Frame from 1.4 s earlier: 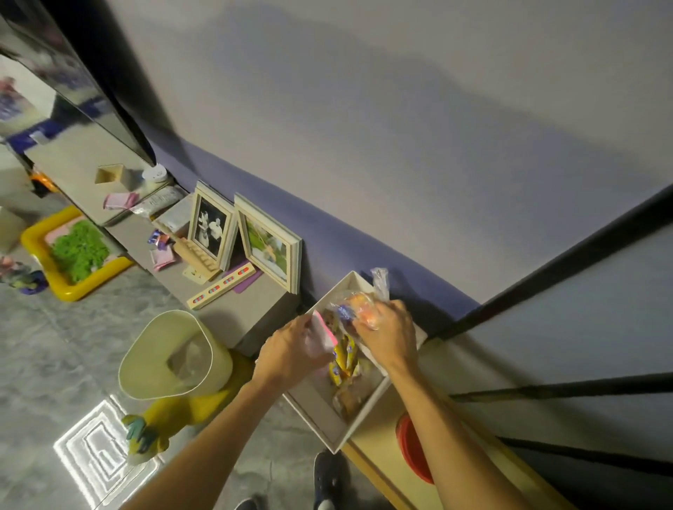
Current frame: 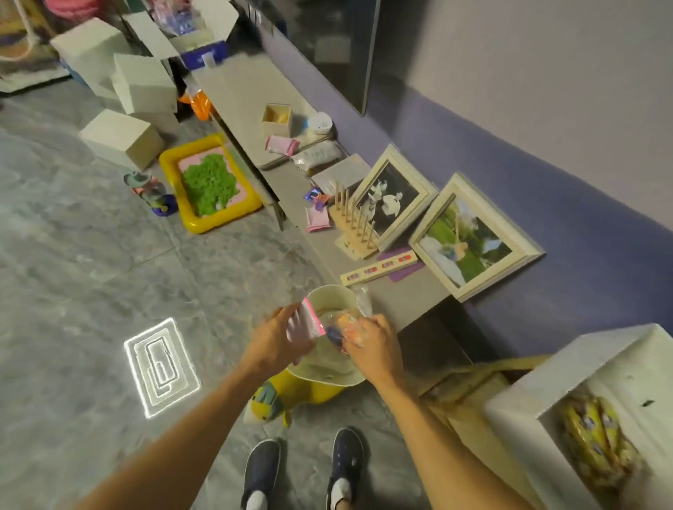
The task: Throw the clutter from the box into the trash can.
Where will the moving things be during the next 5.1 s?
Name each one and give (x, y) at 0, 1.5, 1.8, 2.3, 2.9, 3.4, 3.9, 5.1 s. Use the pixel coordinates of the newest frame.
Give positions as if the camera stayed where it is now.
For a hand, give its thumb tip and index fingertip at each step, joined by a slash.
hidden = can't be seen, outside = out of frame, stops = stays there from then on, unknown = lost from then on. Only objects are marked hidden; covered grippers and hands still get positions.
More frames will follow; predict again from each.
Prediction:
pink and white snack packet: (306, 321) (308, 351) stops
clear wrappers with orange and blue snacks: (346, 325) (332, 361) stops
bunch of yellow snack packets: (593, 433) (593, 433) (593, 433) (593, 433) (602, 435) (577, 440) (668, 444) (469, 336)
small brown snack packet: (610, 486) (610, 486) (610, 486) (610, 486) (613, 481) (616, 476) outside (557, 409)
left hand: (318, 343)/(304, 303) (294, 86)/(245, 6) (600, 159)/(500, 31) outside (625, 475)/(616, 410) (555, 434)/(603, 428) (641, 446)/(662, 414) (424, 350)/(452, 279)
right hand: (346, 337)/(354, 331) (501, 163)/(667, 129) outside outside (622, 465)/(652, 470) (610, 471)/(607, 467) outside (542, 420)/(531, 421)

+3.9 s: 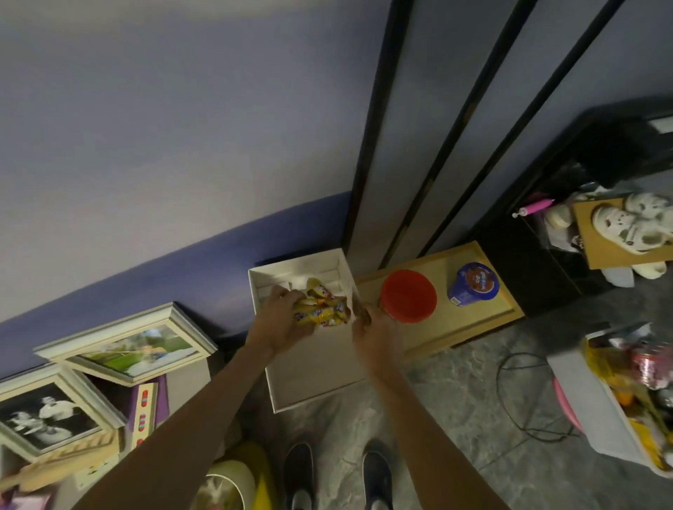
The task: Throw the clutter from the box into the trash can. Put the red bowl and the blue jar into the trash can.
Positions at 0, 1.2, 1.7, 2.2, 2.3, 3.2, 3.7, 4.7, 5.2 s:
bunch of yellow snack packets: (320, 306) outside outside (202, 506) (203, 506) (191, 503) stops
small brown snack packet: (360, 308) outside outside outside outside hidden hidden hidden hidden
left hand: (316, 327)/(304, 296) outside outside outside outside outside outside (485, 299)/(417, 284) (409, 297)/(375, 287)
right hand: (359, 315)/(354, 309) outside outside outside/(214, 508) outside/(212, 508) outside outside (537, 287)/(562, 257) (462, 293)/(482, 250)

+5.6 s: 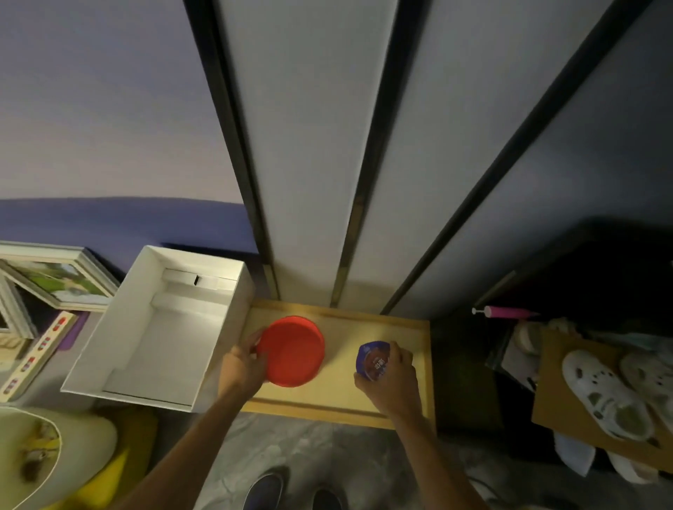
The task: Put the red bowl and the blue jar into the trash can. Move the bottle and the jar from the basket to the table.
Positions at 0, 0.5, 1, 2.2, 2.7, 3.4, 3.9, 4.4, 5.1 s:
red bowl-like tub: (290, 350) (236, 335) outside outside outside outside outside hidden hidden
blue snack jar: (374, 361) (355, 309) (50, 354) (21, 448) (42, 457) (48, 457) stops
left hand: (260, 354)/(266, 328) (191, 336)/(191, 306) outside outside outside outside unknown
right hand: (350, 376)/(388, 339) (329, 344)/(372, 284) outside/(42, 310) outside/(13, 424) outside/(30, 425) outside unknown

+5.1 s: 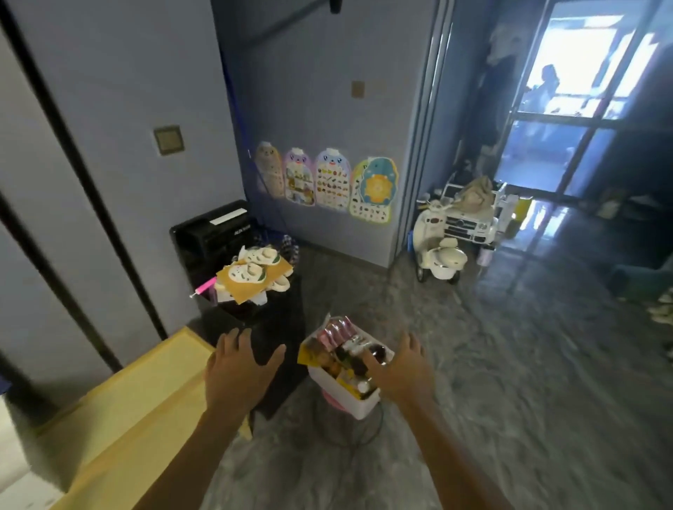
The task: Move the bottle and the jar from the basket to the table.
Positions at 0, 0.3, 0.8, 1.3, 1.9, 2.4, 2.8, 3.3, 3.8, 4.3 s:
cola bottle with yellow cap: (373, 355) (373, 355) (373, 355) (373, 355) (367, 347) (352, 309) (305, 286) (173, 318) (70, 359) (50, 380)
yellow drink bottle with white cap: (372, 381) (372, 381) (372, 381) (372, 381) (384, 366) (385, 325) (342, 289) (217, 301) (124, 338) (94, 367)
left hand: (284, 341)/(248, 328) (325, 311)/(297, 301) (350, 320)/(337, 312) (364, 371)/(351, 369) (360, 348)/(355, 350) (356, 303)/(348, 304) (307, 274)/(298, 279) (169, 305)/(163, 305) (67, 345)/(55, 352) (46, 372)/(44, 380)
right hand: (363, 345)/(405, 327) (374, 328)/(411, 319) (368, 329)/(392, 330) (353, 390)/(373, 388) (376, 364)/(384, 367) (379, 309)/(391, 315) (337, 273)/(350, 279) (201, 278)/(220, 283) (104, 323)/(119, 318) (76, 358)/(92, 353)

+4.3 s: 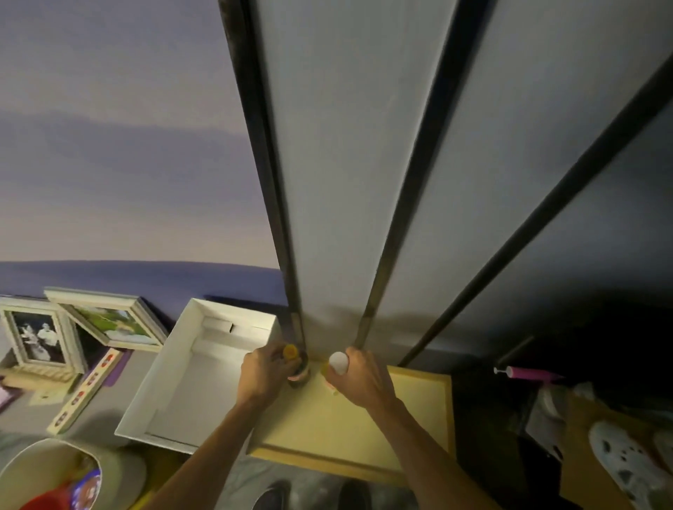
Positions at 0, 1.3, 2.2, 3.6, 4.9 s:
yellow drink bottle with white cap: (335, 371) (325, 361) stops
left hand: (298, 358)/(294, 353) (314, 328)/(292, 289) unknown
right hand: (328, 363)/(345, 362) (359, 336)/(408, 303) unknown

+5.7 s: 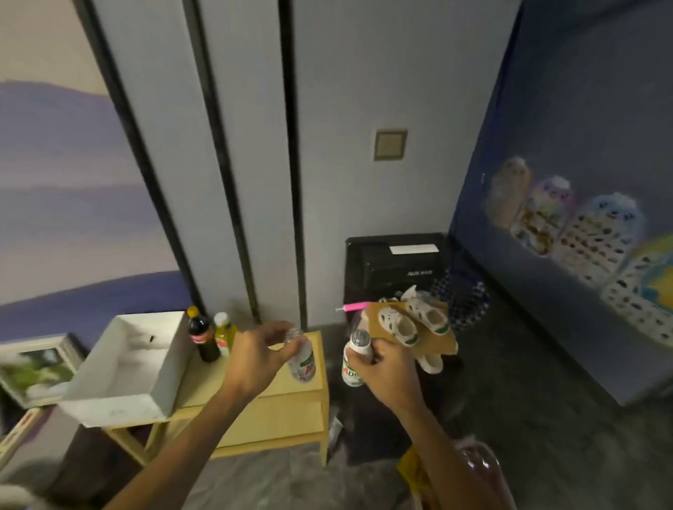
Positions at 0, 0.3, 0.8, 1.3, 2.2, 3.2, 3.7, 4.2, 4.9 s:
small white drink bottle with green label: (300, 355) (242, 333) (249, 329) (252, 339) (251, 340) (251, 340) (251, 340) hidden hidden
small white drink bottle with green label: (356, 359) (287, 331) (280, 324) (273, 336) stops
shrink-wrapped pack of red cans: (478, 468) (478, 468) (478, 468) (478, 468) (478, 468) (478, 468) (478, 468) (478, 468) (462, 477)
left hand: (302, 340)/(294, 330) (243, 315)/(237, 310) (248, 315)/(243, 314) (253, 328)/(249, 327) (250, 307)/(238, 304) (362, 390)/(360, 351) (432, 505)/(417, 441) (466, 443)/(439, 412) (471, 468)/(434, 439)
right hand: (351, 349)/(363, 358) (280, 327)/(290, 333) (274, 322)/(280, 325) (265, 334)/(274, 338) (266, 311)/(289, 294) (423, 462)/(503, 478) outside (491, 459)/(533, 464) (495, 476)/(497, 446)

